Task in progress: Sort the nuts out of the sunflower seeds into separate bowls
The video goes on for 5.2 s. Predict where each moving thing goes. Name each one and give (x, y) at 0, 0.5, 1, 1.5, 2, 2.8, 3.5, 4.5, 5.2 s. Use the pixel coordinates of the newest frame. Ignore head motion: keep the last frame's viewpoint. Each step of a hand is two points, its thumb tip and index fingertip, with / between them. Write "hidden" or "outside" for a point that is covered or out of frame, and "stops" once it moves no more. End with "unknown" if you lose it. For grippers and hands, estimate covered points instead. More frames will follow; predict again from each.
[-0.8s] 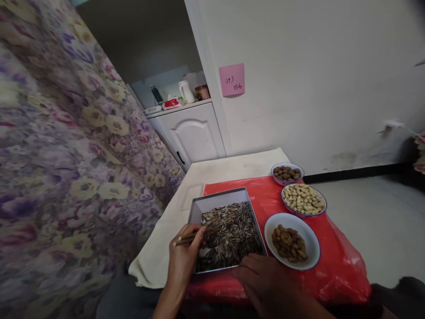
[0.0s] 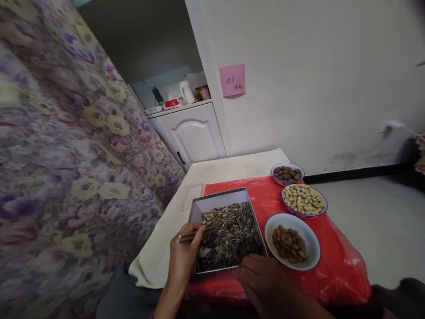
pair of wooden chopsticks: (196, 234) (192, 237) (200, 235) (217, 236) (199, 223) (200, 222) (206, 225) (205, 227) (234, 232)
left hand: (205, 226)/(205, 233) (201, 228)/(200, 236) (208, 224)/(210, 236) (223, 227)/(226, 231) (207, 214)/(207, 219) (207, 214)/(207, 218) (214, 217)/(214, 223) (212, 218)/(211, 225) (240, 225)/(241, 230)

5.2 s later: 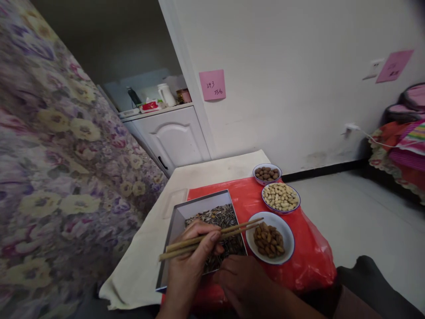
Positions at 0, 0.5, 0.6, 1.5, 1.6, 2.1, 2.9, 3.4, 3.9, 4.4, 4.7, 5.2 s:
pair of wooden chopsticks: (210, 238) (161, 233) (163, 234) (170, 233) (170, 233) (172, 233) (171, 234) (158, 244) (198, 246) (171, 227) (188, 218) (185, 240)
left hand: (216, 230)/(217, 235) (168, 224)/(168, 227) (171, 226)/(170, 229) (177, 225)/(177, 230) (178, 225)/(178, 230) (180, 224)/(180, 228) (179, 224)/(178, 232) (166, 234)/(166, 240) (205, 237)/(210, 241) (178, 220)/(179, 221) (195, 212)/(197, 215) (192, 233)/(192, 242)

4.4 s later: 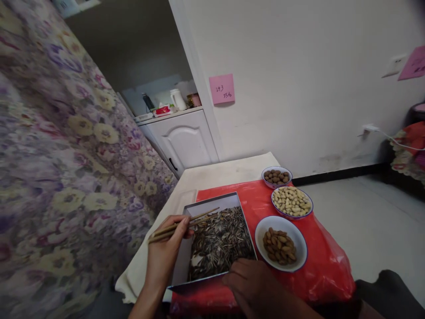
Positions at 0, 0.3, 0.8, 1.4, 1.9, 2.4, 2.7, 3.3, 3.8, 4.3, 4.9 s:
pair of wooden chopsticks: (183, 226) (199, 217) (196, 239) (199, 232) (193, 233) stops
left hand: (190, 219)/(191, 220) (206, 212)/(207, 216) (202, 232)/(202, 242) (203, 228)/(204, 235) (199, 227)/(199, 232) stops

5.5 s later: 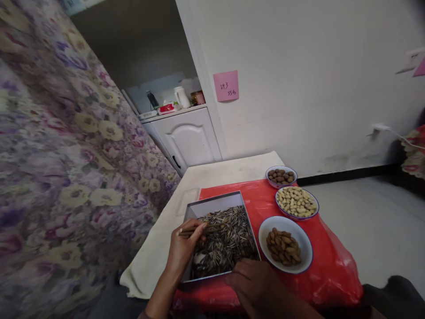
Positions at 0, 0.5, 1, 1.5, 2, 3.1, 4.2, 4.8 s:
pair of wooden chopsticks: (198, 230) (195, 230) (198, 236) (196, 225) (202, 222) (204, 224) (182, 232) (192, 226)
brown almond: (217, 228) (219, 224) (252, 218) hidden hidden hidden hidden hidden
left hand: (206, 224)/(206, 229) (200, 224)/(199, 230) (204, 227)/(207, 232) (201, 218)/(203, 220) (207, 214)/(208, 220) (209, 216)/(209, 224) (190, 223)/(193, 225) (198, 221)/(199, 225)

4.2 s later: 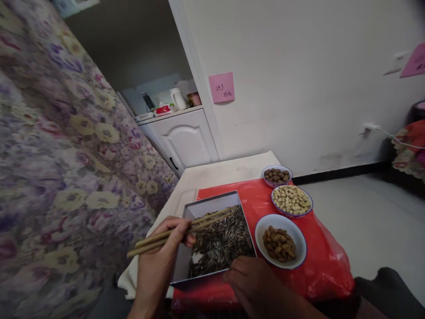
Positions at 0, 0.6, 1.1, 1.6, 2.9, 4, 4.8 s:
pair of wooden chopsticks: (179, 232) (189, 227) (188, 226) (185, 224) (191, 222) (192, 224) (208, 249)
brown almond: hidden hidden hidden hidden (211, 216) (211, 216) (260, 227)
left hand: (187, 223)/(189, 225) (196, 222)/(196, 226) (193, 220)/(193, 223) (192, 217)/(191, 221) (196, 215)/(196, 217) (197, 219)/(198, 224) (216, 242)/(221, 242)

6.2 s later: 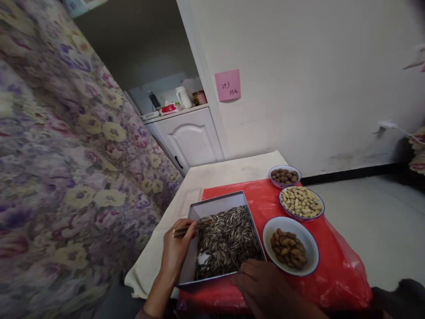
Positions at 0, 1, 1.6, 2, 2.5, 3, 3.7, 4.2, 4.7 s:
pair of wooden chopsticks: (189, 230) (193, 224) (195, 223) (191, 225) (180, 230) (230, 236) (183, 240) (236, 267) (246, 293)
square box of sunflower seeds: (221, 238) (221, 238) (221, 238) (221, 238) (221, 238) (221, 238) (221, 238) (212, 243) (210, 244)
brown almond: hidden hidden hidden (213, 222) (221, 216) hidden hidden hidden hidden
left hand: (197, 222)/(198, 226) (201, 217)/(200, 222) (204, 216)/(202, 222) (201, 217)/(199, 223) (192, 221)/(191, 225) (244, 229)/(244, 229) (197, 232)/(197, 230) (235, 264)/(238, 271) (235, 282)/(244, 273)
right hand: (242, 287)/(237, 294) (242, 286)/(239, 292) (242, 285)/(240, 292) (242, 285)/(239, 290) (242, 285)/(237, 289) (238, 285)/(238, 284) (242, 286)/(239, 290) (236, 308)/(233, 289) (243, 298)/(231, 289)

